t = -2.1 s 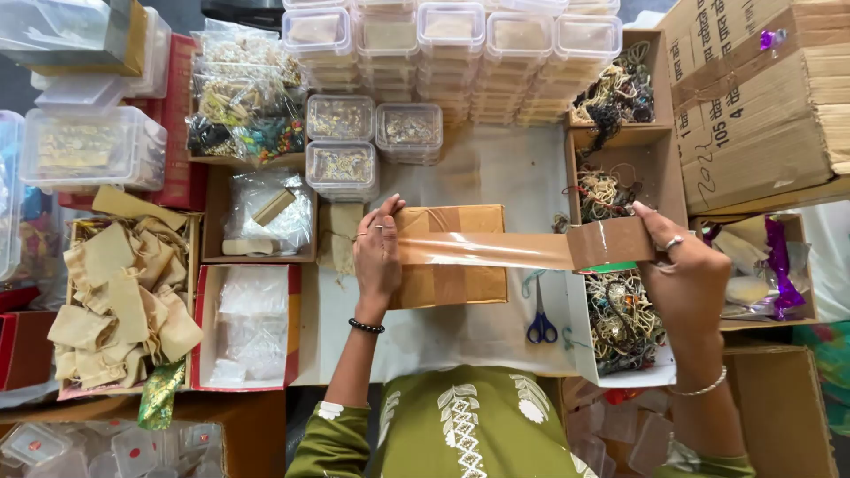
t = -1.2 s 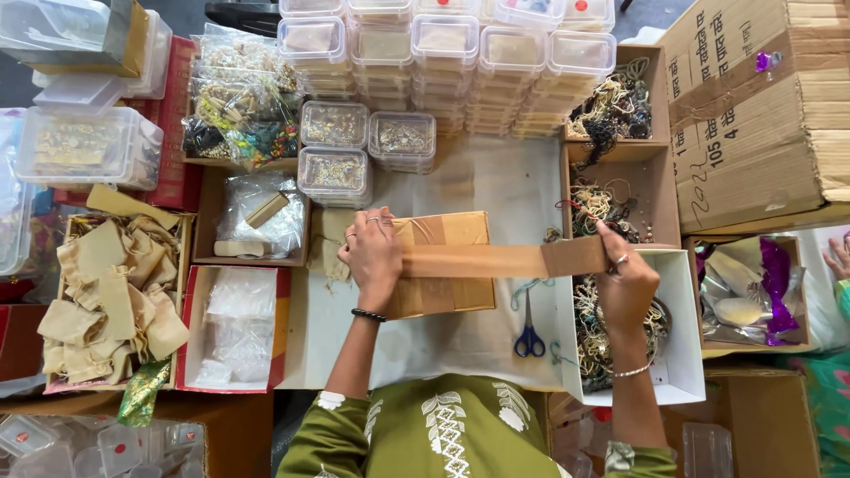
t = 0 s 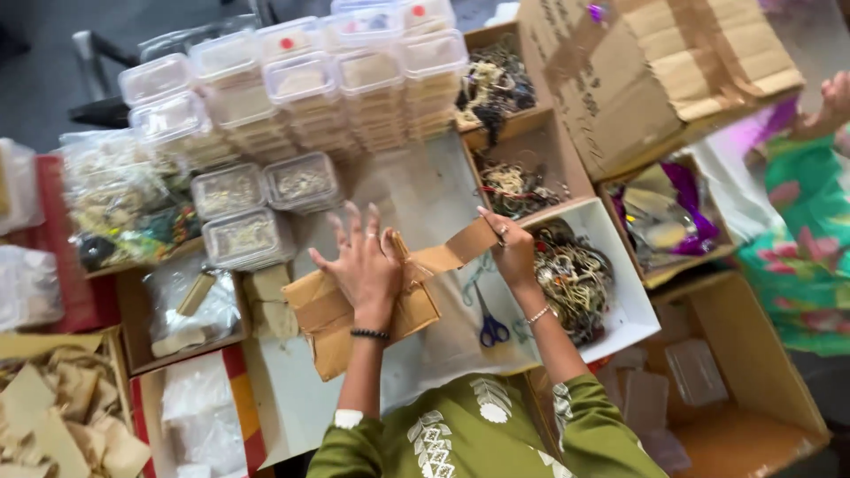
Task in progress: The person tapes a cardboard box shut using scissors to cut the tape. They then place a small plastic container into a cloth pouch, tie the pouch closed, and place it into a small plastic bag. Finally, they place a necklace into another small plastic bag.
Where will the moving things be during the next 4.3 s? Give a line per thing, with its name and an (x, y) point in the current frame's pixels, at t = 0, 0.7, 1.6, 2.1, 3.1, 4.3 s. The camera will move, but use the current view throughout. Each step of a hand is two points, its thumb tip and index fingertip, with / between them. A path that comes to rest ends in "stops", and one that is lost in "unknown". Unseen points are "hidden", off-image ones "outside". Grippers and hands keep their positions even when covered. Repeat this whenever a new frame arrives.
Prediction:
small brown cardboard box: (359, 305) (348, 280) (362, 281) (431, 223) (421, 221) (420, 224)
roll of brown packing tape: (474, 240) (423, 320) (423, 320) (423, 320) (423, 320) (415, 315)
left hand: (387, 232)/(370, 209) (426, 231)/(385, 202) (432, 364)/(385, 333) (405, 290)/(379, 240) (413, 288)/(406, 260) (417, 295)/(378, 288)
right hand: (490, 227)/(481, 207) (447, 297)/(468, 265) (392, 238)/(388, 230) (466, 273)/(479, 239) (422, 294)/(442, 262) (497, 342)/(502, 322)

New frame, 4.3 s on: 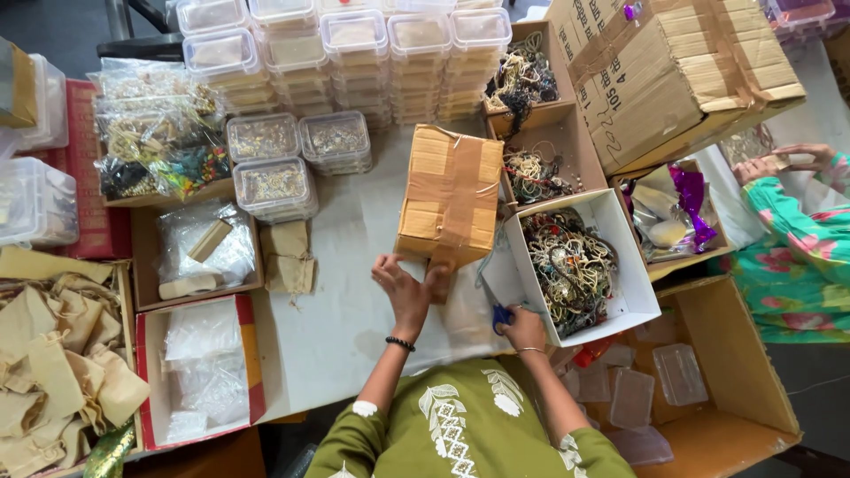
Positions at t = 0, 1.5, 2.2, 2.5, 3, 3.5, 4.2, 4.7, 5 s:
small brown cardboard box: (450, 195) (446, 163) (436, 162) (440, 171) (442, 173) (439, 164) (442, 165) (442, 166) (439, 173)
roll of brown packing tape: (437, 283) hidden (425, 254) hidden hidden hidden hidden hidden (435, 241)
blue-handled scissors: (497, 308) (532, 216) (444, 124) (453, 128) (466, 130) (471, 119) (475, 124) (471, 125) (482, 138)
left hand: (439, 264)/(402, 253) (469, 197)/(468, 192) (414, 220)/(383, 214) (376, 228)/(368, 228) (496, 278)/(484, 291) (441, 264)/(440, 268) (461, 296)/(476, 282) (456, 282)/(459, 267) (473, 289)/(471, 284)
right hand: (501, 326)/(506, 308) (520, 218)/(537, 199) (444, 146)/(448, 124) (453, 145)/(458, 121) (463, 142)/(467, 120) (469, 138)/(475, 116) (471, 141)/(476, 119) (467, 143)/(472, 119) (473, 147)/(476, 126)

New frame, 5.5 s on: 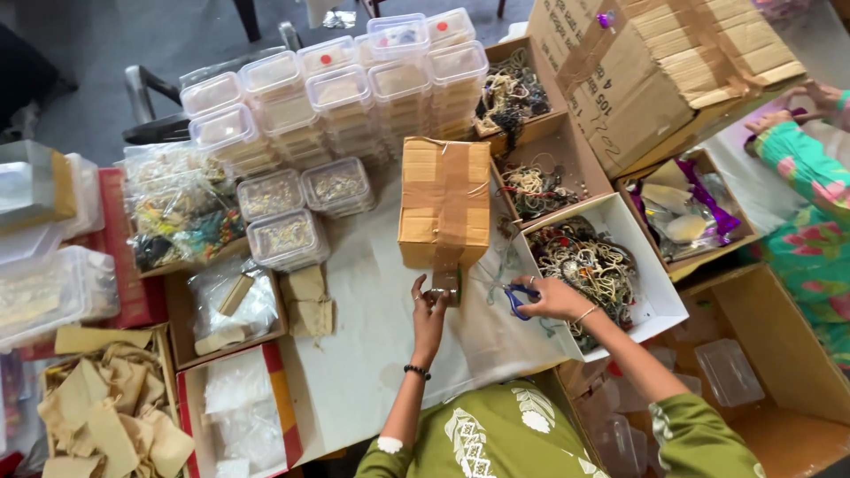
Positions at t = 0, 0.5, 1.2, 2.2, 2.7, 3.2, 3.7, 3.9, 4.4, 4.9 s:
roll of brown packing tape: (445, 288) (448, 294) (440, 292) (432, 290) (454, 305) stops
blue-handled scissors: (515, 296) (518, 302) (479, 284) (477, 285) (480, 310) (481, 314) (484, 309) (484, 308) (478, 330) (474, 350)
left hand: (445, 293)/(424, 276) (442, 295)/(428, 272) (443, 305)/(424, 268) (435, 271)/(430, 269) (434, 267)/(428, 270) (433, 271)/(385, 255) (443, 262)/(390, 241) (431, 274)/(365, 262) (450, 254)/(390, 239) (456, 249)/(397, 232)
right hand: (519, 313)/(514, 285) (523, 313)/(515, 291) (490, 297)/(477, 275) (491, 295)/(476, 277) (498, 317)/(481, 302) (496, 322)/(478, 307) (499, 318)/(482, 301) (498, 319)/(482, 301) (493, 341)/(475, 325) (488, 356)/(470, 344)

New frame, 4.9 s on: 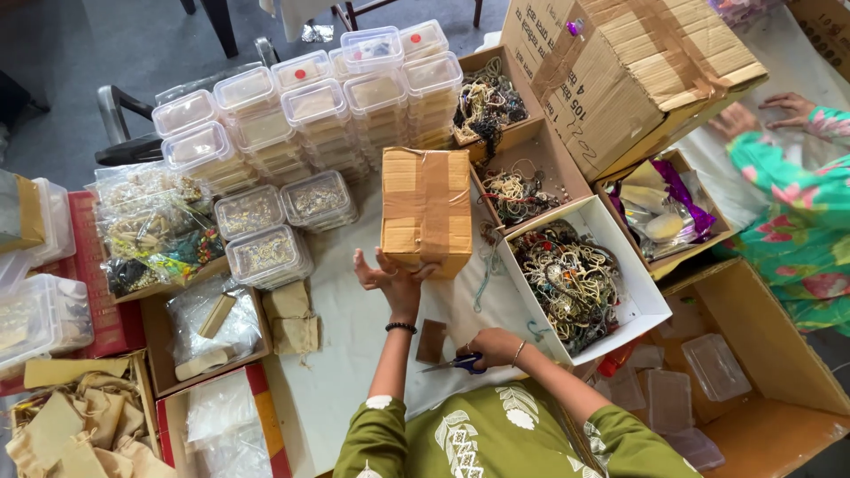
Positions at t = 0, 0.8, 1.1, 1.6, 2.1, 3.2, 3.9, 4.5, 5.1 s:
small brown cardboard box: (426, 212) (426, 212) (426, 212) (412, 228) (402, 349) (325, 419) outside outside hidden
roll of brown packing tape: (432, 341) (432, 341) (424, 365) (348, 316) stops
blue-handled scissors: (461, 362) (483, 332) (485, 342) stops
left hand: (436, 263)/(375, 249) (387, 293)/(379, 292) (432, 371)/(418, 372) (403, 341)/(382, 322) (349, 393)/(362, 383) outside outside unknown
right hand: (475, 369)/(456, 357) (497, 326)/(483, 323) (480, 303)/(472, 298) (422, 169)/(434, 159) (447, 290)/(447, 281) (375, 325)/(351, 354) outside outside (402, 412)/(392, 410)

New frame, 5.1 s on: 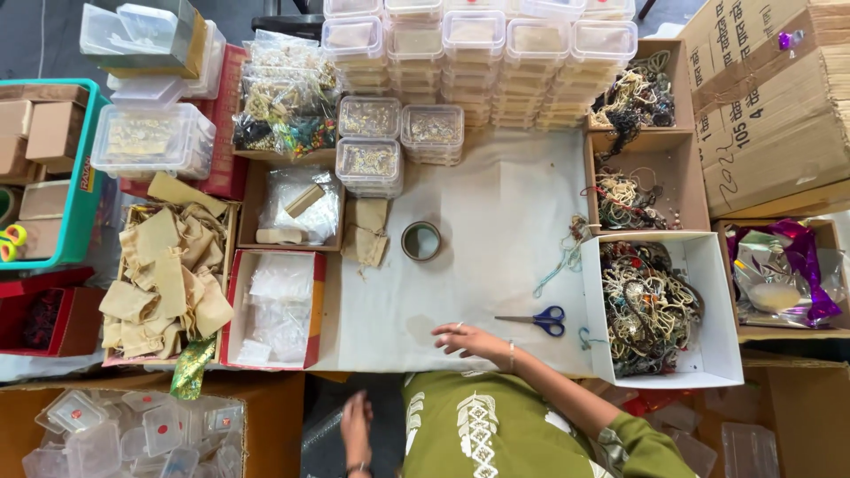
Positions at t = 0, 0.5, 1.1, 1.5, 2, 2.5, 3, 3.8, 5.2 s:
roll of brown packing tape: (421, 240) (429, 242) (464, 284) (507, 290) (491, 290) (453, 306) (191, 197) (154, 142) (154, 142)
blue-handled scissors: (539, 320) (539, 320) (551, 315) (529, 302) (490, 316) (460, 322) (223, 223) (143, 174) (134, 162)
left hand: (358, 394)/(365, 391) (440, 273)/(436, 259) (472, 292)/(463, 283) (504, 306)/(499, 291) (478, 291)/(491, 300) (454, 302)/(465, 306) (213, 202)/(195, 197) (121, 150)/(123, 152) (386, 254)/(378, 242)
right hand: (444, 341)/(433, 336) (518, 320)/(514, 303) (542, 319)/(543, 308) (524, 296)/(517, 288) (487, 320)/(482, 308) (465, 339)/(459, 311) (515, 316)/(512, 293) (517, 309)/(513, 291) (499, 316)/(513, 281)

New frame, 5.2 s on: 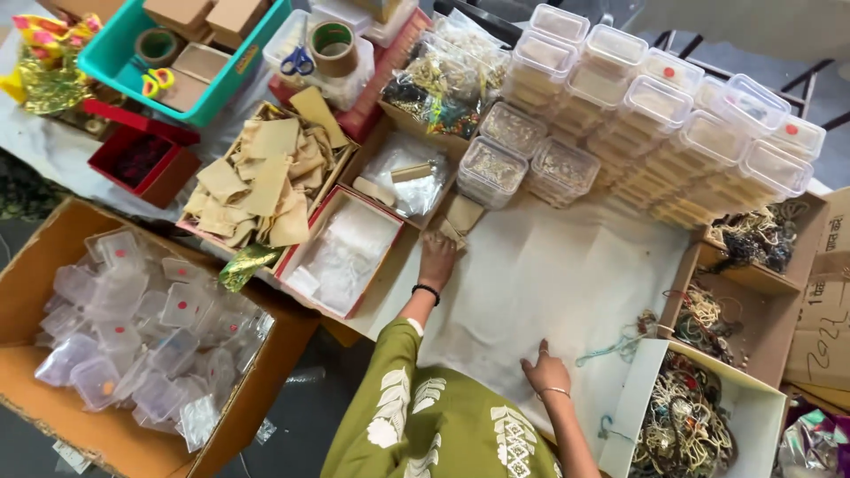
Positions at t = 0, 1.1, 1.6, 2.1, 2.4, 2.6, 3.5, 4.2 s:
small beige cloth pouch: (449, 236) (491, 291) (491, 288) (491, 289) (489, 291) (501, 289) (509, 289) (512, 282)
left hand: (452, 251)/(451, 237) (468, 299)/(472, 297) (484, 304)/(477, 303) (474, 301)/(483, 298) (479, 290)/(478, 280) (491, 291)/(484, 280) (238, 376)/(241, 374) (242, 305)/(236, 302)
right hand: (521, 362)/(549, 338) (505, 297)/(499, 292) (492, 317)/(490, 283) (493, 304)/(491, 285) (489, 304)/(500, 289) (506, 299)/(513, 291) (511, 299)/(527, 303) (516, 297)/(523, 291)

